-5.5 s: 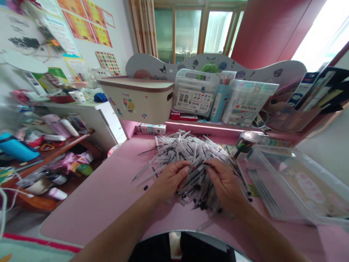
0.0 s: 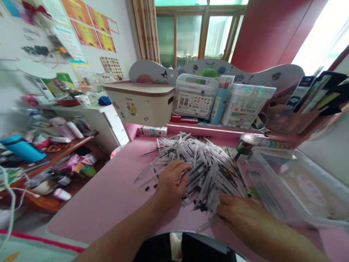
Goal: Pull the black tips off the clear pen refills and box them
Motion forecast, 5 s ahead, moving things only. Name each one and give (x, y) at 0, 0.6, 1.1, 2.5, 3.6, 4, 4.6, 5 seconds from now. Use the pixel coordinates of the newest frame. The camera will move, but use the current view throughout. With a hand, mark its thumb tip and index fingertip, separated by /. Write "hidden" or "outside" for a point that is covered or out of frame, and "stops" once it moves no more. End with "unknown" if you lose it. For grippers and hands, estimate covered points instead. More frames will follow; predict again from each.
clear pen barrel: (208, 223) (208, 223) (224, 217) (208, 196) (190, 176) (189, 176) (193, 171) (196, 174)
black ink refill: hidden hidden hidden hidden hidden (212, 186) (233, 193) (238, 196)
left hand: (186, 173)/(192, 171) (187, 173)/(194, 171) (213, 246)/(208, 235) (201, 209)/(203, 198) (192, 178)/(195, 173) (192, 174)/(196, 166) (190, 172)/(196, 170) (192, 175)/(200, 172)
right hand: (232, 215)/(220, 222) (235, 213)/(224, 215) (245, 221)/(237, 223) (235, 214)/(232, 217) (209, 191)/(208, 195) (214, 188)/(209, 189) (226, 184)/(225, 182) (226, 187)/(223, 185)

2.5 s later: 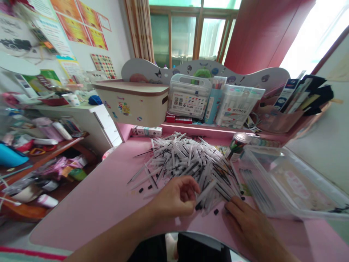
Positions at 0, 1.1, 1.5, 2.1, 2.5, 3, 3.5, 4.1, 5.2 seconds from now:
clear pen barrel: (203, 195) (185, 176) (184, 176) (188, 170) (191, 174) (185, 169) (185, 169) (193, 175) (199, 180)
black ink refill: hidden hidden (206, 185) (226, 191) (231, 194) (203, 160) hidden hidden hidden
small black pen plug: (216, 212) (216, 212) (216, 212) (216, 212) (216, 212) (216, 212) (217, 210) (213, 189) (211, 180)
left hand: (195, 208)/(197, 197) (186, 178)/(190, 173) (187, 174)/(191, 166) (185, 172)/(191, 170) (187, 174)/(194, 172) (188, 173)/(190, 170) (187, 170)/(188, 168) (190, 179)/(196, 175) (193, 182)/(199, 180)
right hand: (229, 211)/(226, 215) (204, 190)/(203, 194) (208, 186)/(203, 188) (220, 182)/(218, 180) (220, 186)/(217, 183) (216, 179)/(215, 182) (223, 210)/(221, 214) (215, 197)/(210, 197) (212, 178)/(216, 191)

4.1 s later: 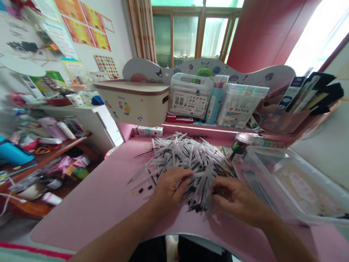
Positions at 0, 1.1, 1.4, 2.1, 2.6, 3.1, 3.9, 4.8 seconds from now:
clear pen barrel: (193, 175) (200, 181) (199, 181) (200, 181) (199, 181) (178, 165) (175, 166) (179, 168)
small black pen plug: (214, 191) (212, 181) (210, 180) (210, 181) (207, 181) hidden hidden hidden
left hand: (190, 180)/(196, 176) (193, 183)/(199, 181) (192, 183)/(197, 182) (192, 184)/(197, 182) (193, 185)/(197, 182) (180, 169)/(181, 167) (179, 164)/(179, 164) (182, 167)/(183, 167)
right hand: (216, 199)/(210, 199) (213, 179)/(217, 193) (212, 182)/(209, 183) (211, 184)/(208, 181) (211, 183)/(209, 188) (216, 179)/(213, 179) (212, 206)/(201, 208) (200, 200)/(195, 202)

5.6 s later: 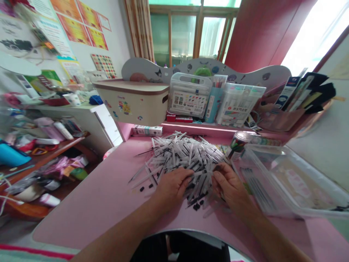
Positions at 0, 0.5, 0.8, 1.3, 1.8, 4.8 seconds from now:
clear pen barrel: (191, 175) (181, 169) (187, 167) (190, 172) (189, 174) hidden
left hand: (190, 179)/(195, 177) (185, 167)/(184, 167) (184, 164)/(177, 163) (189, 168)/(186, 168) (191, 172)/(188, 171) (190, 173)/(190, 172)
right hand: (212, 170)/(214, 174) (210, 172)/(207, 170) (209, 175)/(206, 177) (206, 179)/(204, 181) (207, 179)/(206, 183) unknown

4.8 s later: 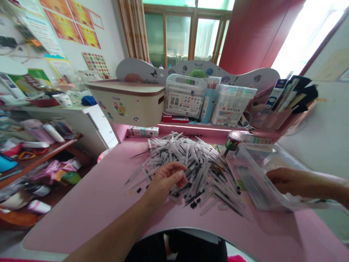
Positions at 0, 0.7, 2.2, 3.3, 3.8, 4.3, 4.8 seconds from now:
clear pen barrel: hidden hidden (185, 171) (192, 176) (190, 171) stops
small black pen plug: hidden hidden (199, 200) (199, 200) (199, 200) (198, 199) (198, 192)
left hand: (187, 172)/(187, 171) (188, 173)/(187, 172) (191, 175)/(192, 172) (192, 184)/(198, 180) (190, 179)/(194, 175) (189, 177)/(192, 172) (190, 176)/(193, 175)

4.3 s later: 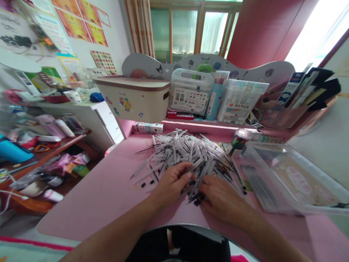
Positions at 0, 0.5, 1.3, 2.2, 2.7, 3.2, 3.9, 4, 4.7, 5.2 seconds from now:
clear pen barrel: (192, 168) (193, 168) (200, 172) (199, 173) (200, 173) (200, 174) (200, 173) (196, 170) (183, 173) (185, 168)
small black pen plug: (202, 196) (202, 190) (210, 167) (209, 167) hidden hidden hidden hidden hidden hidden
left hand: (194, 174)/(196, 169) (194, 173)/(197, 173) (195, 178)/(201, 179) (194, 178)/(199, 179) (193, 178)/(199, 178) (193, 179)/(199, 178) (193, 177)/(199, 177) (192, 176)/(197, 174) (189, 165)/(188, 166) (188, 163)/(183, 160)
right hand: (205, 198)/(201, 198) (206, 193)/(199, 193) (210, 172)/(208, 169) (210, 172)/(209, 173) (210, 170)/(209, 175) (210, 168)/(211, 176) (212, 171)/(211, 176) (216, 181)/(216, 184) (234, 207)/(226, 210) (215, 194)/(209, 196)

